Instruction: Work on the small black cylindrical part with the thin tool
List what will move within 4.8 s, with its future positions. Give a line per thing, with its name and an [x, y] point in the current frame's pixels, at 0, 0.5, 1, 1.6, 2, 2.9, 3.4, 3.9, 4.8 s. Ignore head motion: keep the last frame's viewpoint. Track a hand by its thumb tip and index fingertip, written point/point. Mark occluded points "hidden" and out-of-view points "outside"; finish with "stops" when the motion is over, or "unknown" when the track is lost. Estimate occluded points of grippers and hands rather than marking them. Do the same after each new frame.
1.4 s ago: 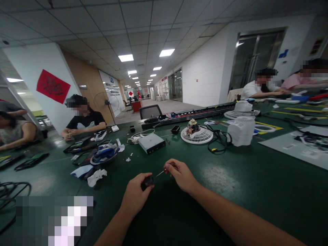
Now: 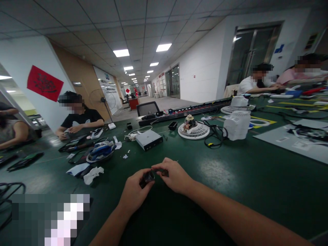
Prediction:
thin red-handled screwdriver: [169, 167] [170, 167] [173, 168] [166, 160] [161, 164] [160, 168] [159, 169] [158, 170] [169, 168]
small metal ring: [153, 174] [153, 176] [156, 182] [154, 178] [149, 176] [150, 177] [150, 178] [150, 177] hidden
left hand: [152, 182]/[154, 172] [154, 183]/[155, 172] [155, 188]/[158, 176] [152, 184]/[155, 172] [149, 181]/[149, 172] [150, 182]/[151, 172] [151, 182]/[152, 173] [150, 181]/[151, 171] [146, 181]/[148, 170]
right hand: [159, 174]/[150, 169] [156, 176]/[150, 175] [157, 181]/[159, 178] [161, 165]/[158, 158] [163, 157]/[161, 161] [160, 162]/[159, 166] [158, 165]/[158, 168] [158, 166]/[157, 169] [155, 182]/[156, 181]

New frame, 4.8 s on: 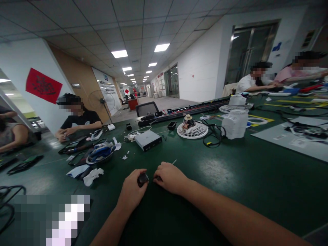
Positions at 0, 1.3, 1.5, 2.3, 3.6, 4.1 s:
small black cylindrical part: [143, 179] [153, 186] [155, 188] [145, 179] stops
thin red-handled screwdriver: [169, 168] [168, 171] [171, 166] [166, 158] [159, 168] [158, 169]
left hand: [146, 181]/[147, 171] [157, 190]/[161, 182] [159, 193]/[163, 184] [150, 182]/[149, 172] [151, 182]/[149, 176] [151, 182]/[150, 176]
right hand: [155, 182]/[155, 181] [159, 183]/[160, 179] [158, 184]/[163, 177] [163, 159]/[160, 161] [159, 164]/[159, 167] [157, 166]/[158, 169]

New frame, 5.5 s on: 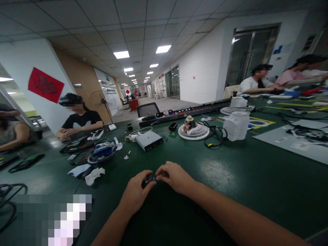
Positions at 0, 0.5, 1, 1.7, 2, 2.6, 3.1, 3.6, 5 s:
small black cylindrical part: [149, 179] [151, 182] [153, 184] [155, 193] [156, 189] [151, 183] [142, 177] [146, 181] [147, 182]
thin red-handled screwdriver: [166, 174] [166, 174] [170, 172] [172, 170] [173, 166] [173, 169] [171, 159] [161, 170] [162, 169]
small metal ring: [155, 177] [156, 180] hidden hidden hidden [156, 181] [147, 174] [151, 178] [151, 180]
left hand: [155, 182]/[155, 175] [157, 187]/[157, 179] [159, 191]/[159, 183] [162, 202]/[162, 190] [162, 196]/[163, 189] [156, 185]/[155, 180] [149, 178]/[144, 173] [152, 183]/[148, 178] [153, 183]/[149, 180]
right hand: [158, 178]/[156, 177] [159, 180]/[155, 179] [158, 184]/[158, 181] [160, 194]/[162, 185] [160, 188]/[163, 181] [159, 179]/[160, 177] [174, 148]/[168, 153] [161, 163]/[160, 169] [161, 164]/[161, 169]

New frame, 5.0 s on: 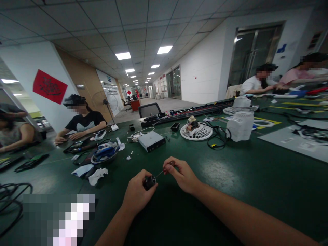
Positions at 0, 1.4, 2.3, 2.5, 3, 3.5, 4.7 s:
thin red-handled screwdriver: [165, 170] [166, 169] [166, 170] [165, 170] [166, 172] [175, 171] [172, 171]
left hand: [156, 184]/[152, 181] [156, 184]/[153, 181] [156, 184]/[154, 181] [156, 184]/[153, 181] [155, 185]/[154, 180] [154, 185]/[159, 176] [159, 188]/[161, 176]
right hand: [165, 165]/[164, 170] [166, 165]/[165, 170] [165, 166]/[164, 171] [164, 167]/[163, 171] [163, 168]/[164, 171] [161, 182]/[160, 176] [160, 181]/[159, 182]

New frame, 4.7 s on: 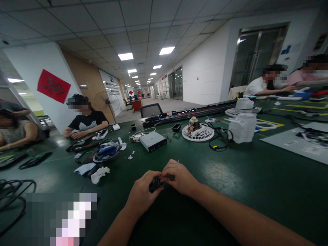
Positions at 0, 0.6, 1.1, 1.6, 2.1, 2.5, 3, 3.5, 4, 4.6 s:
small black cylindrical part: [156, 184] [155, 184] [159, 184] [152, 178] [153, 179] stops
thin red-handled screwdriver: [173, 171] [175, 169] [178, 168] [173, 161] [167, 170] stops
left hand: [160, 188]/[163, 176] [161, 188]/[163, 179] [163, 189]/[165, 178] [156, 181]/[155, 169] [156, 182]/[155, 170] stops
right hand: [161, 180]/[160, 181] [162, 181]/[164, 179] [164, 180]/[170, 178] [173, 156]/[168, 159] [168, 163]/[166, 168] stops

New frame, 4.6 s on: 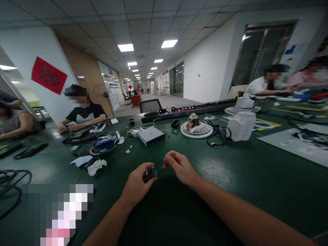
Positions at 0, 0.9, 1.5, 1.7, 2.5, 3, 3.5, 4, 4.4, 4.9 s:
small black cylindrical part: [150, 174] [151, 175] [150, 175] [150, 174] [149, 174] [150, 175] [153, 179] [154, 180] [153, 179] [147, 173]
thin red-handled screwdriver: [165, 165] [166, 165] [163, 166] [164, 166] [170, 168] [170, 167] [172, 167] [171, 170] [174, 166] [169, 156]
small metal ring: [154, 172] [155, 173] [155, 174] [160, 175] [158, 173] [157, 172] [158, 174] [158, 175] [158, 177] [152, 171]
left hand: [154, 178]/[154, 166] [154, 179]/[155, 166] [154, 178]/[154, 165] [153, 178]/[153, 165] [152, 178]/[153, 164] [156, 179]/[156, 166] [158, 184]/[159, 170] [157, 184]/[162, 171] [158, 184]/[161, 171] [151, 175]/[151, 164]
right hand: [166, 156]/[165, 162] [166, 156]/[165, 162] [164, 158]/[163, 163] [163, 158]/[163, 163] [165, 172]/[164, 172] [162, 173]/[158, 171] [161, 176]/[160, 176] [163, 180]/[165, 179] [162, 176]/[165, 175] [166, 157]/[159, 154]

